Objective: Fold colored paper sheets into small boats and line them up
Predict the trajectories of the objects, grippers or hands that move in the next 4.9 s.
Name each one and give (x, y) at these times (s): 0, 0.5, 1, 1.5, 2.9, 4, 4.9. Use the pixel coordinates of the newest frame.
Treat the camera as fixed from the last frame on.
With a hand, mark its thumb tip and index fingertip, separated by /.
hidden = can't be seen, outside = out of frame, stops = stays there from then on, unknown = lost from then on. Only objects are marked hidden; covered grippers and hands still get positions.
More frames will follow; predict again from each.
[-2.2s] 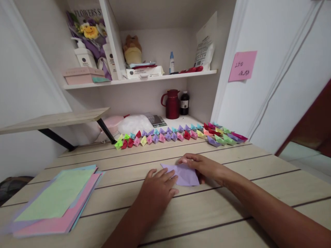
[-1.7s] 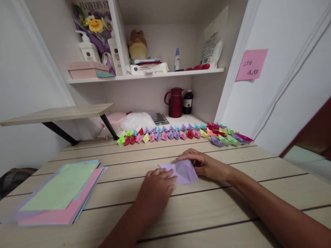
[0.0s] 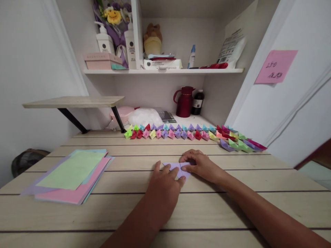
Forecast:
light purple folded origami paper: (178, 169) (181, 173) (185, 162) (182, 160) (188, 162) (184, 164) (182, 167)
left hand: (181, 189)/(187, 181) (184, 183)/(187, 185) (165, 162)/(167, 155) (174, 159)/(173, 158) (174, 157)/(171, 160) (175, 158)/(173, 169) (173, 159)/(177, 166)
right hand: (183, 168)/(181, 164) (183, 171)/(182, 165) (182, 159)/(190, 161) (184, 157)/(189, 161) (184, 161)/(181, 163) (197, 156)/(182, 149) (199, 160)/(184, 148)

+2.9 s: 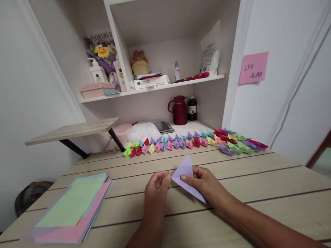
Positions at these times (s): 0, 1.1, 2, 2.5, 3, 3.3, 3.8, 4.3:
light purple folded origami paper: (186, 178) (181, 183) (180, 186) (183, 193) (181, 187) (183, 186) stops
left hand: (172, 175)/(170, 177) (171, 177)/(172, 189) (171, 177)/(177, 184) (174, 182)/(177, 190) (173, 178)/(171, 192) (174, 178)/(173, 190) stops
right hand: (181, 178)/(180, 180) (190, 173)/(177, 165) (192, 178)/(179, 165) (194, 184)/(181, 162) (191, 186)/(181, 161) (189, 186)/(180, 161) (188, 188)/(179, 161) (187, 192)/(177, 161)

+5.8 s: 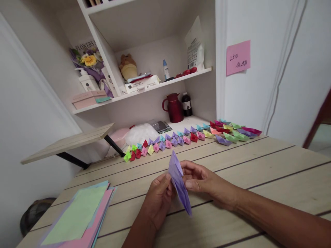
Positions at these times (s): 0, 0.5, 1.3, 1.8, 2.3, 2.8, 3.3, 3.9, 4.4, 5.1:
light purple folded origami paper: (178, 182) (179, 182) (189, 182) (191, 197) (192, 205) (200, 210) (208, 211) (210, 210) (210, 210) (209, 201)
left hand: (171, 174)/(171, 189) (170, 174)/(170, 190) (177, 177)/(176, 190) (178, 182)/(179, 173) (181, 195)/(186, 190) (181, 197)/(188, 195) (191, 208)/(208, 197) (184, 209)/(203, 201) (182, 207)/(204, 211) (182, 204)/(202, 200)
right hand: (187, 187)/(177, 172) (186, 190)/(175, 170) (182, 184)/(178, 168) (191, 189)/(190, 183) (197, 193)/(191, 193) (203, 199)/(190, 197) (220, 203)/(202, 198) (224, 205)/(215, 208) (214, 200)/(212, 198) (215, 204)/(212, 198)

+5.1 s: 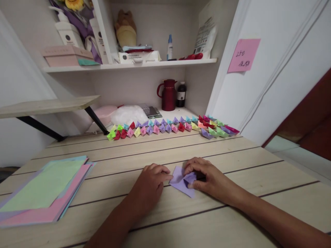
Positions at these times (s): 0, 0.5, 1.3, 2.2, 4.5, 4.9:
light purple folded origami paper: (184, 181) (183, 178) (185, 177) (188, 176) (200, 230) (158, 153)
left hand: (159, 182)/(177, 180) (163, 184)/(182, 180) (160, 181)/(178, 168) (165, 183)/(186, 176) (157, 174)/(168, 175) (137, 155)/(159, 153)
right hand: (188, 184)/(187, 179) (187, 180)/(187, 179) (191, 168)/(194, 172) (219, 191)/(209, 195) (196, 225)/(199, 215) (155, 157)/(158, 153)

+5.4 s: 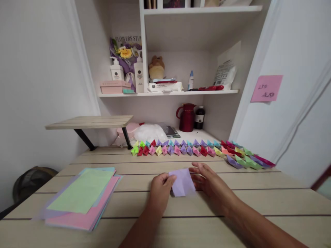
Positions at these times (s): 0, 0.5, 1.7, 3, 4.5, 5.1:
light purple folded origami paper: (182, 183) (186, 200) (185, 195) (186, 196) (183, 198) (183, 196)
left hand: (179, 176)/(174, 186) (181, 190)/(175, 199) (181, 194)/(177, 195) (178, 201)/(189, 211) (181, 204)/(185, 191) (180, 204)/(184, 192)
right hand: (197, 165)/(193, 165) (199, 198)/(188, 185) (184, 187)/(187, 191) (192, 195)/(181, 193) (184, 190)/(186, 186) (187, 192)/(188, 192)

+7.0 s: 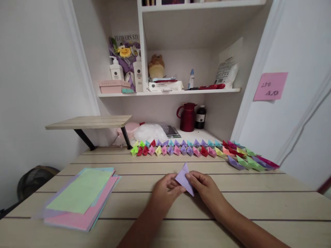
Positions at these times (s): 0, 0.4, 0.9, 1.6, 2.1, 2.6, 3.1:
light purple folded origami paper: (185, 180) (185, 182) (186, 186) (189, 186) (186, 184) (190, 189) (186, 194)
left hand: (186, 188)/(183, 180) (179, 178)/(179, 184) (180, 180)/(183, 185) (183, 181)/(189, 184) (181, 180)/(187, 182) (185, 182)/(190, 186) (174, 174)/(186, 185)
right hand: (186, 176)/(189, 187) (185, 177)/(187, 189) (192, 173)/(187, 189) (193, 180)/(185, 180) (191, 182)/(184, 179) (186, 190)/(186, 184) (189, 187)/(184, 188)

